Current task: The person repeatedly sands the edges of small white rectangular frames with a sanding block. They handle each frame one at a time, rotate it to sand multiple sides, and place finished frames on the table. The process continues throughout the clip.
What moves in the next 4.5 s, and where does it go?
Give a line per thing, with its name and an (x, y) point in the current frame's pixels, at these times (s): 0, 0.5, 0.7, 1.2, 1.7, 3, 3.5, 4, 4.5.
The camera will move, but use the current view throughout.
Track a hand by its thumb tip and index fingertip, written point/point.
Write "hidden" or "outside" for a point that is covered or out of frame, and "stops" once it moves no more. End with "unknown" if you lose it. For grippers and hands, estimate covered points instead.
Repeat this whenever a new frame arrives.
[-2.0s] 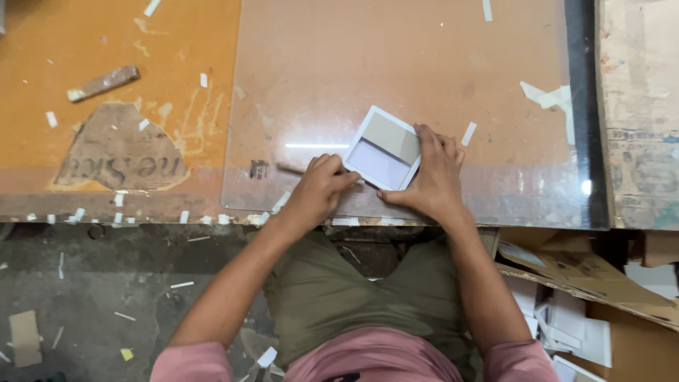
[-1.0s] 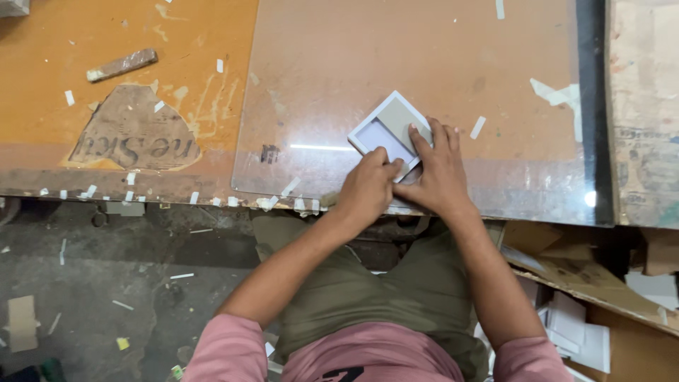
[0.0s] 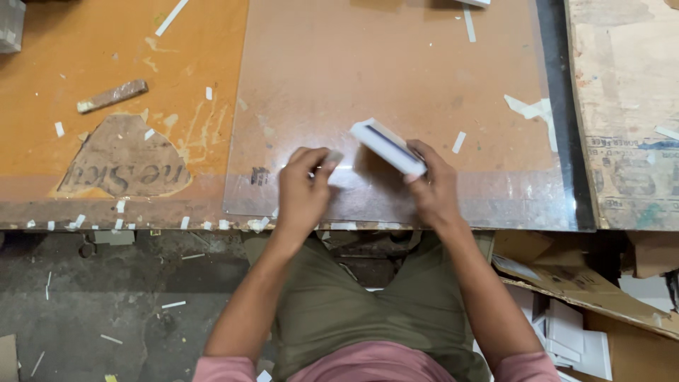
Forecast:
flat sanding stick: (318, 170) (361, 126) (326, 154) (347, 216) (354, 162) (289, 129) (272, 144) (366, 183) (347, 155)
small white box frame: (388, 149) (392, 175) (374, 181) (365, 177) (365, 174) hidden hidden hidden hidden
small white box frame: hidden hidden hidden (335, 45) (335, 45) (373, 153) (364, 142) stops
left hand: (334, 162)/(334, 151) (391, 136)/(401, 129) (360, 153)/(369, 142) (367, 213)/(378, 197) (387, 182)/(398, 169) (329, 125)/(307, 104) (281, 142)/(279, 140) (362, 182)/(385, 145) (351, 157)/(365, 129)
right hand: (406, 173)/(413, 138) (393, 219)/(433, 148) (392, 216)/(418, 154) (375, 216)/(395, 141) (374, 215)/(402, 130) (385, 174)/(395, 159) (373, 165)/(386, 162) stops

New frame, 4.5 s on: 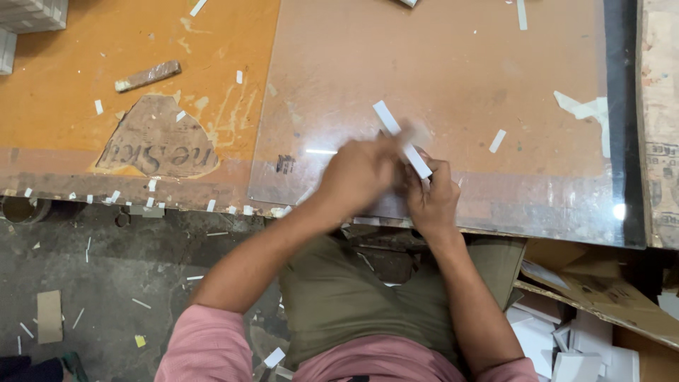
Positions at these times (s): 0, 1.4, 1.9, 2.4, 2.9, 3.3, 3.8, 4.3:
flat sanding stick: (384, 152) (403, 145) (407, 188) (363, 130) (336, 81) (397, 195) (383, 137) (421, 248)
small white box frame: (402, 141) (410, 162) (395, 159) (400, 161) (390, 154) (399, 145) (410, 168) (419, 160)
left hand: (389, 154)/(406, 125) (407, 166)/(396, 129) (412, 206)/(418, 176) (378, 127)/(372, 97) (367, 76)/(360, 56) (409, 194)/(413, 150) (412, 126)/(398, 98) (448, 250)/(439, 212)
right hand: (411, 167)/(423, 162) (395, 186)/(402, 163) (394, 195)/(405, 158) (402, 186)/(404, 155) (399, 181)/(398, 160) (393, 201)/(415, 146) (409, 187)/(413, 150) (417, 176)/(429, 145)

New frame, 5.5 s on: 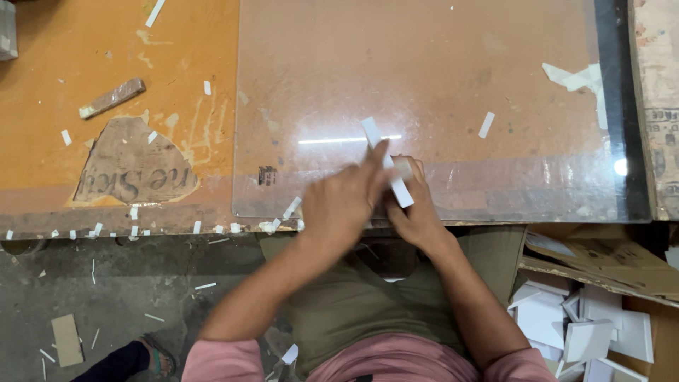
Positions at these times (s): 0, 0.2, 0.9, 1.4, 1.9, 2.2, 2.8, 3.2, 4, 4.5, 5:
flat sanding stick: (369, 186) (310, 119) (344, 151) (401, 83) (365, 170) (387, 101) (354, 160) (330, 156) (297, 145) (346, 165) (326, 114)
small white box frame: (386, 162) (383, 171) (403, 133) (409, 132) (407, 123) (407, 134) (420, 136) (636, 342) hidden hidden hidden
small white box frame: hidden outside outside outside outside outside outside outside outside (397, 148) (392, 177)
left hand: (394, 169)/(382, 132) (350, 89)/(320, 53) (349, 155)/(353, 139) (411, 94)/(428, 88) (369, 173)/(384, 163) (407, 97)/(416, 88) (370, 178)/(377, 169) (349, 163)/(352, 152) (313, 141)/(311, 134) (355, 167)/(359, 159) (349, 100)/(348, 82)
right hand: (387, 194)/(387, 163) (386, 193)/(384, 164) (393, 171)/(478, 132) (386, 176)/(458, 134) (386, 176)/(456, 132) (387, 179)/(465, 133) (405, 187)/(467, 145) (588, 347)/(674, 344) (347, 19)/outside (405, 199)/(397, 142) (404, 211)/(388, 170)

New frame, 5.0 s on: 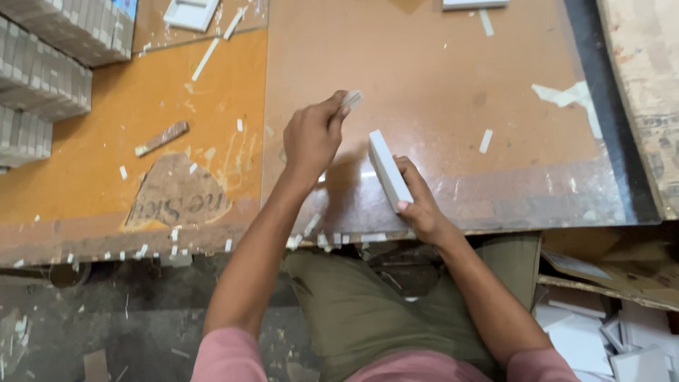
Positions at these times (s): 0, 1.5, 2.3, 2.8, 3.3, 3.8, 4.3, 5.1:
flat sanding stick: (330, 119) (339, 158) (284, 156) (339, 207) (323, 197) (336, 224) (268, 171) (327, 199)
small white box frame: (388, 172) (355, 144) (329, 168) (356, 159) (348, 182) (337, 184) (355, 178) (368, 162)
left hand: (349, 106)/(349, 91) (357, 168)/(354, 140) (293, 143)/(297, 140) (351, 203)/(343, 191) (332, 195)/(332, 183) (355, 223)/(355, 199) (278, 158)/(275, 147) (345, 201)/(356, 187)
right hand: (401, 205)/(387, 169) (371, 198)/(365, 174) (345, 204)/(337, 195) (344, 236)/(344, 203) (361, 206)/(374, 204) (357, 213)/(373, 213) (363, 210)/(358, 192) (380, 196)/(392, 184)

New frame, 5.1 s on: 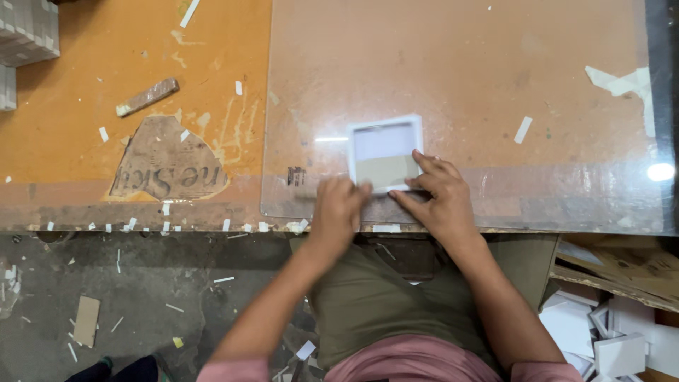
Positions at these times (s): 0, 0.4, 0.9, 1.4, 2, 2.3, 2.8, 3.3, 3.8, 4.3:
flat sanding stick: (337, 194) (355, 149) (381, 188) (359, 198) (409, 143) (388, 148) (369, 210) (353, 170) (370, 146) (378, 235)
small white box frame: (386, 155) (382, 154) (374, 155) (396, 156) (385, 152) (390, 160) (381, 146) (447, 189) (401, 186) (397, 182)
left hand: (358, 196)/(371, 183) (385, 134)/(388, 126) (404, 196)/(417, 183) (370, 199)/(381, 189) (427, 125)/(421, 130) (401, 141)/(403, 127) (384, 196)/(383, 173) (369, 169)/(373, 153) (411, 145)/(411, 132) (402, 230)/(414, 214)
right hand: (396, 192)/(409, 180) (399, 189)/(407, 173) (415, 185)/(450, 159) (390, 215)/(408, 179) (401, 200)/(439, 143) (393, 206)/(413, 161) (400, 196)/(402, 153) (479, 134)/(463, 170) (401, 239)/(434, 147) (400, 226)/(440, 142)

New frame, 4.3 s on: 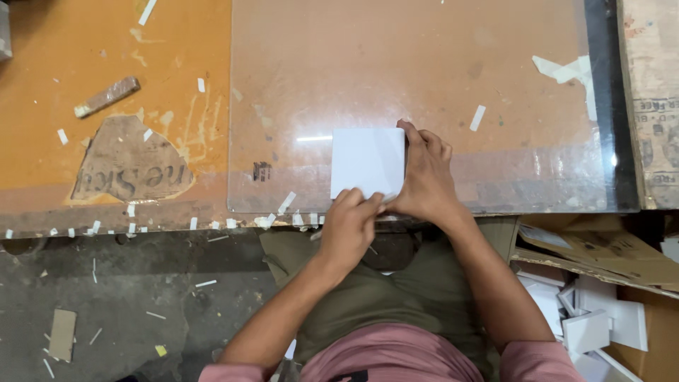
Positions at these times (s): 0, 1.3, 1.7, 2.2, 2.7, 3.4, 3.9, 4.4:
flat sanding stick: (352, 216) (296, 196) (291, 188) (294, 182) (347, 131) (338, 132) (372, 190) (319, 114)
small white box frame: (368, 164) (624, 324) hidden hidden hidden hidden hidden hidden
small white box frame: outside outside outside (410, 78) (388, 154) (378, 146) (381, 141) (385, 142)
left hand: (375, 210)/(385, 194) (323, 193)/(325, 181) (315, 187)/(313, 173) (310, 183)/(309, 163) (359, 130)/(361, 98) (358, 126)/(352, 114) (406, 178)/(406, 155) (343, 97)/(342, 92)
right hand: (374, 208)/(405, 124) (579, 287)/(641, 267) outside (427, 105)/(430, 88) (400, 167)/(410, 149) (399, 170)/(403, 148) (387, 166)/(385, 144) (385, 163)/(389, 145)

